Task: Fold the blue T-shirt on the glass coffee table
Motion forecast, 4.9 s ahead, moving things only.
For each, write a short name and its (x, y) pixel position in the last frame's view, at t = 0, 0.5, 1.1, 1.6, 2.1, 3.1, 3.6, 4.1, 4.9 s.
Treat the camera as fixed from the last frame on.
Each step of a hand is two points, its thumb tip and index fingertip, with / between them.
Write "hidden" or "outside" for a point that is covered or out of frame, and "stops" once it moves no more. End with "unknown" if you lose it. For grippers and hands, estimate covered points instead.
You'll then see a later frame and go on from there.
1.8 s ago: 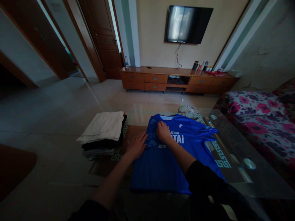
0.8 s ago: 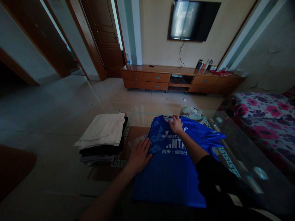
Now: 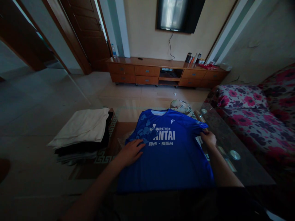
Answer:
blue T-shirt: (166, 150) (163, 151) (162, 152) (160, 152) (161, 151) (163, 153) (165, 163) (165, 156) (162, 140)
left hand: (142, 153)/(146, 146) (143, 151)/(147, 145) (143, 151)/(147, 145) (144, 150)/(144, 138) (139, 152)/(140, 140) unknown
right hand: (201, 133)/(204, 134) (186, 139)/(183, 135) (179, 138)/(180, 133) (173, 141)/(174, 131) (185, 144)/(186, 135) (217, 208)/(215, 201) outside/(226, 216) unknown

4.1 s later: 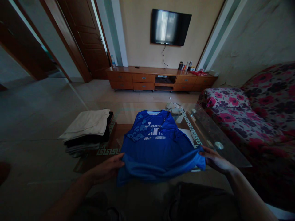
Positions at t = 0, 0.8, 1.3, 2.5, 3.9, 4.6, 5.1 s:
blue T-shirt: (158, 146) (156, 135) (156, 134) (155, 131) (162, 144) (158, 148) (156, 148)
left hand: (125, 163)/(131, 158) (127, 135)/(126, 131) (124, 133)/(125, 131) (131, 113)/(129, 111) (133, 160)/(133, 161) (140, 123)/(140, 119) (140, 118)/(141, 118)

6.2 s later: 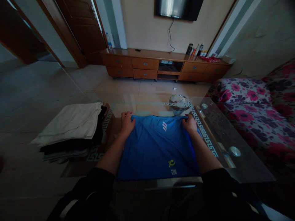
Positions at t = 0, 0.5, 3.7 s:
blue T-shirt: (159, 146) (164, 148) (148, 152)
left hand: (134, 119)/(133, 113) (150, 154)/(150, 144) (148, 159)/(148, 150)
right hand: (184, 119)/(186, 115) (186, 136)/(193, 131) unknown

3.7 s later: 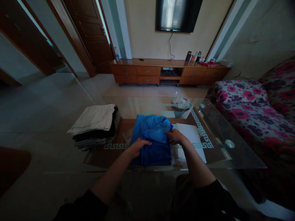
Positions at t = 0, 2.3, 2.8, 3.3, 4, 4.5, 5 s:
blue T-shirt: (152, 139) (163, 143) (163, 144) (163, 147) (161, 146) (161, 146) (163, 145)
left hand: (152, 144)/(152, 139) (137, 138)/(138, 132) (137, 144)/(134, 137) (155, 134)/(155, 131) (143, 129)/(141, 125) (138, 129)/(135, 126) (133, 140)/(127, 146)

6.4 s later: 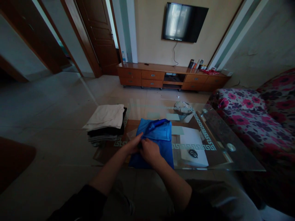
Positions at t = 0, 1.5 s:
blue T-shirt: (154, 141) (147, 146)
left hand: (145, 133)/(149, 141) (125, 155)/(127, 152)
right hand: (144, 148)/(143, 144) (149, 130)/(152, 125)

